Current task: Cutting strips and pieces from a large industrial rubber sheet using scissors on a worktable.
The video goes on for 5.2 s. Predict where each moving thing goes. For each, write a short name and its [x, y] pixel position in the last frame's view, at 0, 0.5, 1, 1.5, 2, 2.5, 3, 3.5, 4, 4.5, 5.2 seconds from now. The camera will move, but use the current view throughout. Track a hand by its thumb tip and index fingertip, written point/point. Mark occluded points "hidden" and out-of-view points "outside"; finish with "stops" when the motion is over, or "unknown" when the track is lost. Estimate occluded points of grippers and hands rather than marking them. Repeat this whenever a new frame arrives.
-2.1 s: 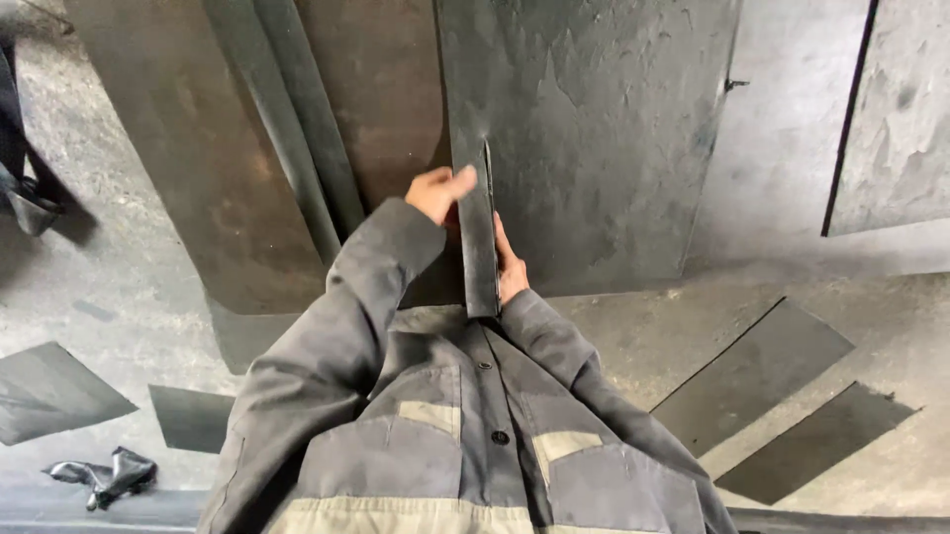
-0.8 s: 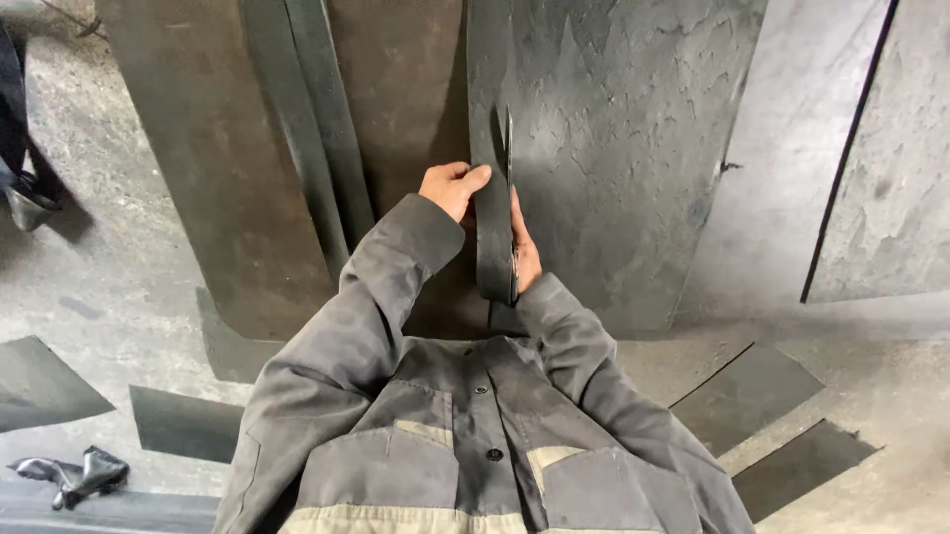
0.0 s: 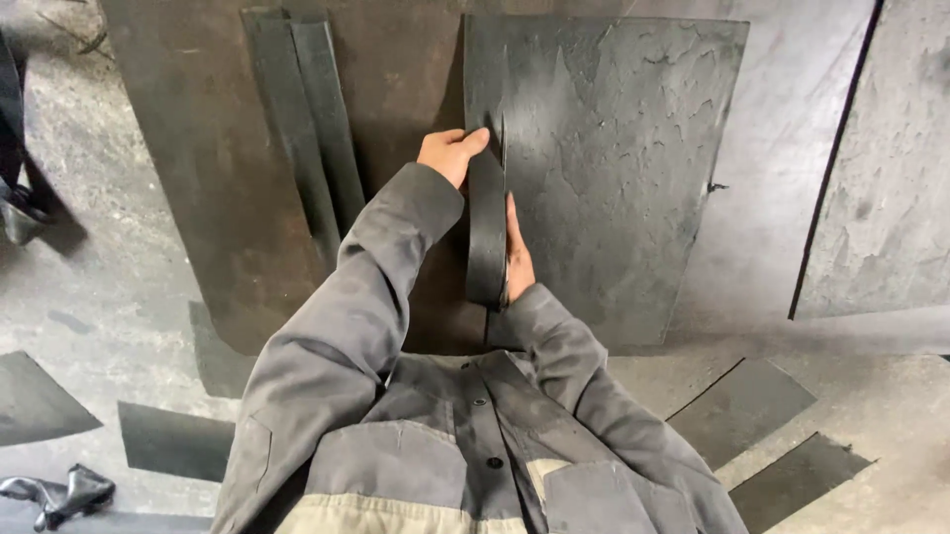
large metal scissors: [505, 185] [495, 156] [501, 142] [499, 128] [503, 113] [507, 126] [366, 90] [414, 54] [523, 238] [536, 398] [516, 360]
large dark rubber sheet: [606, 171] [599, 168] [600, 176] [608, 171] [613, 194] [613, 194] [613, 194] [613, 194] [613, 194] [596, 234] [591, 265]
long dark rubber strip: [485, 208] [477, 203] [478, 189] [474, 183] [466, 202] [436, 231] [319, 275] [362, 222] [370, 247] stops
left hand: [482, 132]/[486, 142] [475, 132]/[482, 144] [474, 106]/[478, 120] [474, 103]/[480, 113] [480, 125]/[484, 131] [458, 177]/[472, 181] [423, 349]/[428, 338] [413, 328]/[406, 318] [429, 336]/[413, 320] [501, 301]/[482, 292] [499, 308]/[498, 310]
right hand: [479, 242]/[510, 194] [474, 211]/[500, 165] [477, 201]/[509, 149] [474, 172]/[502, 126] [501, 156]/[504, 119] [491, 152]/[487, 121] [356, 169]/[339, 63] [388, 86]/[396, 4] [502, 281]/[519, 245] [535, 428]/[538, 394] [510, 385]/[516, 351]

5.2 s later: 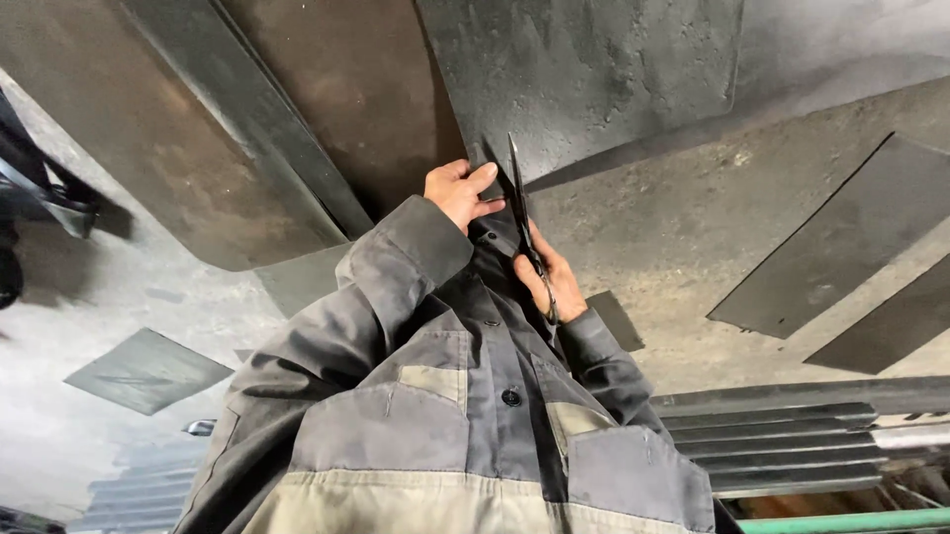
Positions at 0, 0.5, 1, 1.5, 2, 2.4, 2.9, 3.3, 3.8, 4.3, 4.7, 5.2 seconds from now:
large metal scissors: [525, 230] [523, 226] [517, 222] [516, 226] [508, 194] [509, 192] [499, 163] [494, 151] [492, 97] [487, 108] [487, 105] [474, 63]
large dark rubber sheet: [582, 52] [570, 43] [569, 39] [564, 30] [566, 27] [570, 18] [571, 19] [573, 20] [582, 5] outside outside outside
long dark rubber strip: hidden hidden hidden hidden hidden hidden [480, 174] [478, 170] [488, 155] [476, 154] [468, 129] [464, 110]
left hand: [490, 165]/[495, 170] [484, 165]/[492, 165] [486, 167]/[494, 169] [474, 148]/[481, 153] [479, 156]/[486, 166] [480, 134]/[483, 137] [472, 141]/[479, 149] [471, 137]/[480, 144] [472, 120]/[482, 127] [463, 116]/[475, 123] [450, 70]/[460, 82] [452, 73]/[461, 83]
right hand: [518, 260]/[528, 220] [514, 255]/[524, 217] [510, 248]/[518, 216] [509, 257]/[526, 210] [503, 224]/[516, 176] [503, 227]/[515, 179] [494, 205]/[504, 157] [488, 203]/[505, 152] [479, 186]/[502, 125] [477, 180]/[497, 124] [466, 161]/[492, 94] [454, 146]/[480, 83]

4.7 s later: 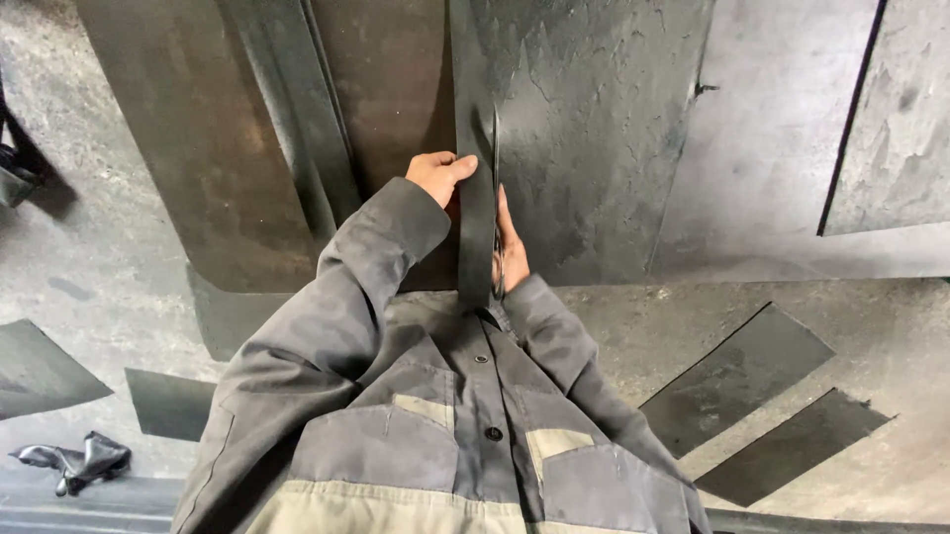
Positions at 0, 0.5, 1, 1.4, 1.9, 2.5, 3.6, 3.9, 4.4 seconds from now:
large metal scissors: [497, 193] [493, 158] [495, 189] [492, 186] [507, 157] [501, 158] [499, 122] [507, 87] [502, 76]
large dark rubber sheet: [585, 126] [591, 113] [587, 117] [585, 114] [607, 111] [602, 117] [602, 128] [611, 135] [613, 136]
long dark rubber strip: [477, 208] [476, 191] [475, 189] [472, 186] [485, 174] [475, 170] [472, 150] stops
left hand: [473, 159]/[477, 169] [474, 162]/[477, 170] [471, 128]/[470, 130] [474, 134]/[479, 138] [485, 140]/[489, 144] [474, 90]/[478, 100] [468, 53]/[475, 64] [473, 59]/[479, 72] [472, 28]/[485, 42]
right hand: [472, 234]/[502, 184] [463, 219]/[493, 173] [471, 230]/[494, 180] [470, 224]/[495, 181] [479, 206]/[506, 153] [475, 207]/[502, 161] [477, 171]/[501, 124] [481, 155]/[512, 98] [474, 146]/[501, 95]

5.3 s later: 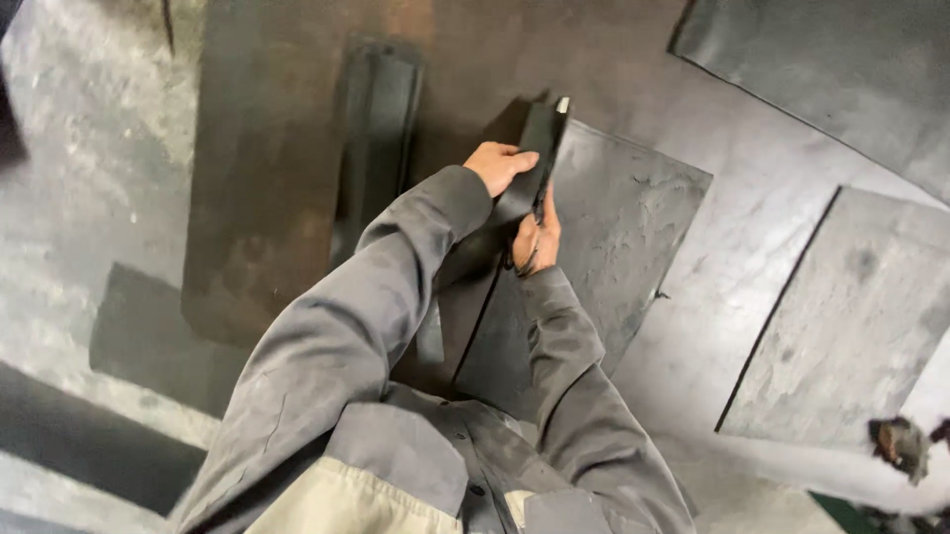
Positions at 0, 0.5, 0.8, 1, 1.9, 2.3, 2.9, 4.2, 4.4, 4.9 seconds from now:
large metal scissors: [546, 178] [615, 200] [636, 244] [638, 203] [446, 70] [526, 285] [486, 401] [474, 368] stops
large dark rubber sheet: [601, 260] [601, 260] [601, 260] [601, 260] [601, 260] [601, 260] [533, 235] [517, 271] stops
long dark rubber strip: [502, 223] [530, 259] [504, 304] [489, 276] [376, 232] [392, 203] stops
left hand: [535, 154]/[535, 161] [528, 240]/[533, 242] [452, 357]/[453, 330] [403, 374]/[407, 355] [334, 342]/[317, 315] [376, 325]/[355, 294] [460, 328]/[448, 325] [471, 310]/[468, 309] stops
right hand: [531, 208]/[548, 176] [583, 229]/[573, 223] [569, 278]/[622, 201] [599, 214]/[605, 185] [416, 79]/[445, 26] [507, 304]/[503, 299] [479, 424]/[489, 396] [463, 390]/[471, 357] stops

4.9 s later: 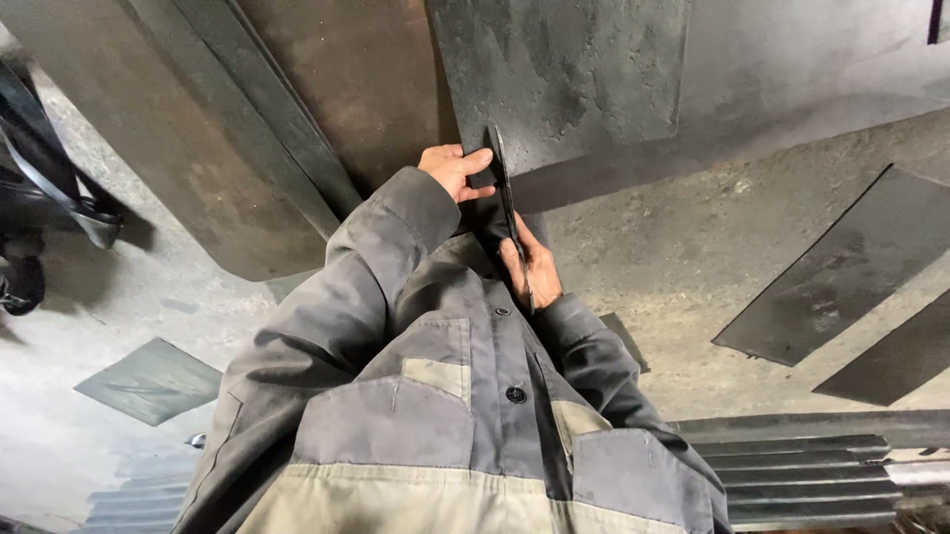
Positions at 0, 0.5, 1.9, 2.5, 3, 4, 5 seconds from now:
large metal scissors: [509, 215] [507, 215] [500, 198] [494, 193] [487, 195] [482, 159] [471, 112]
large dark rubber sheet: [561, 52] [558, 46] [546, 54] [545, 58] [528, 64] [530, 37] outside
left hand: [487, 152]/[491, 151] [487, 152]/[489, 156] [475, 155]/[481, 154] [468, 152]/[474, 150] [460, 140]/[466, 146] [464, 157]/[473, 159] [448, 110]/[458, 117]
right hand: [504, 243]/[508, 209] [500, 244]/[507, 216] [498, 234]/[508, 188] [489, 229]/[502, 180] [490, 234]/[499, 185] [473, 207]/[492, 155] [454, 179]/[472, 119]

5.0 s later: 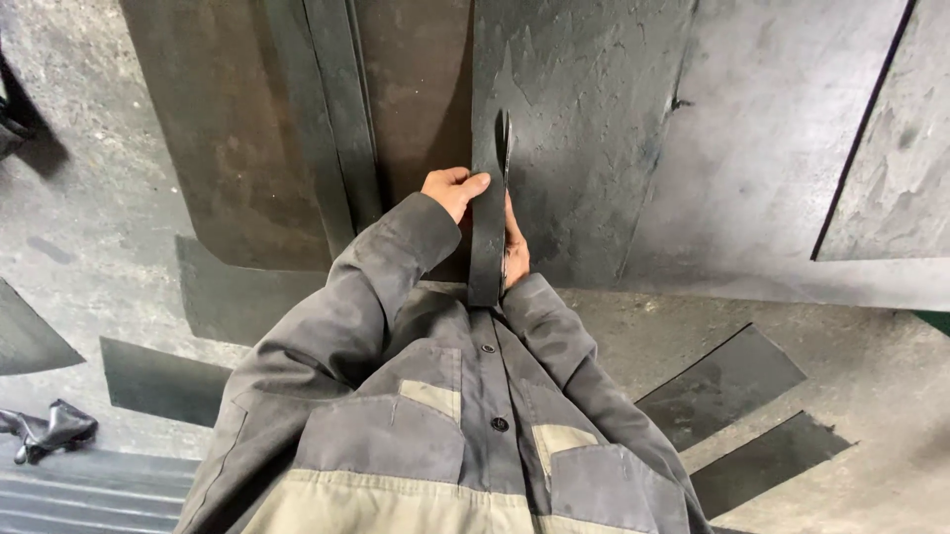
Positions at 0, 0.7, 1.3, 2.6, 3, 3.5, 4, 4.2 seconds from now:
large metal scissors: [506, 185] [499, 196] [499, 200] [505, 164] [506, 169] [505, 143] [501, 139] [498, 139]
large dark rubber sheet: [579, 119] [569, 102] [576, 106] stops
left hand: [485, 177]/[488, 183] [483, 133]/[484, 131] [486, 142]/[489, 137] [487, 95]/[483, 106] [486, 95]/[482, 102] [478, 46]/[480, 59] [481, 55]/[482, 58] [480, 54]/[482, 58]
right hand: [477, 237]/[503, 190] [479, 235]/[502, 192] [488, 226]/[501, 192] [491, 192]/[510, 156] [493, 194]/[515, 154] [491, 164]/[505, 126] [483, 161]/[508, 125] [482, 165]/[507, 127]

